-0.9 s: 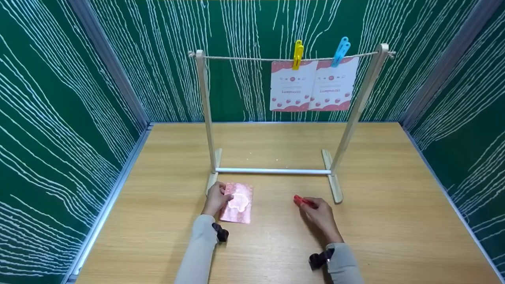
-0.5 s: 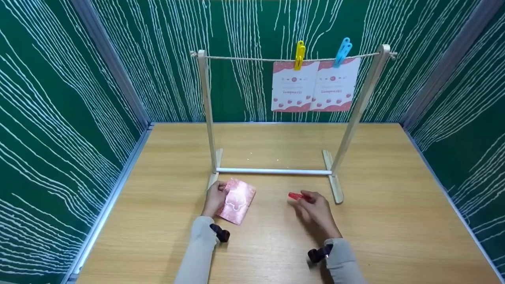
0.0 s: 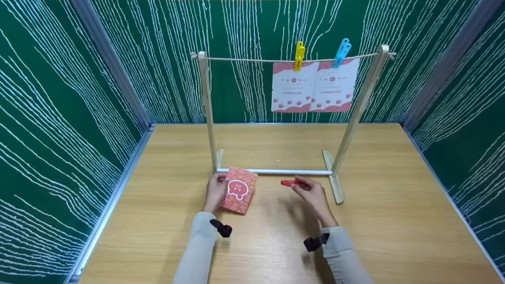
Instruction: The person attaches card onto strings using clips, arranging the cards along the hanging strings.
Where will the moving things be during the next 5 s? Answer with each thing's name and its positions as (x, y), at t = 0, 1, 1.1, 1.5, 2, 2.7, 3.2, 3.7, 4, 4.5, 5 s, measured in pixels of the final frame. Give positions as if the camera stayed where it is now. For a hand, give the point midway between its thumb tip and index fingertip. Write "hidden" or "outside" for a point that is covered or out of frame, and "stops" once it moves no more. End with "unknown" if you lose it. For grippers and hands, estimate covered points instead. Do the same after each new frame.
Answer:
red card with bear picture: (238, 191) (243, 159) (243, 155) (245, 140) (245, 121) (246, 98) (245, 89) stops
red clothespin: (290, 183) (282, 151) (280, 147) (275, 128) (270, 102) (266, 71) (263, 58) (261, 55) (256, 57) (252, 59) (249, 61)
left hand: (238, 176) (239, 147) (239, 144) (239, 131) (238, 112) (237, 89) (236, 79) stops
right hand: (304, 180) (293, 144) (291, 140) (285, 120) (283, 94) (281, 62) (280, 51) (276, 45) (271, 47) (263, 49) (258, 50)

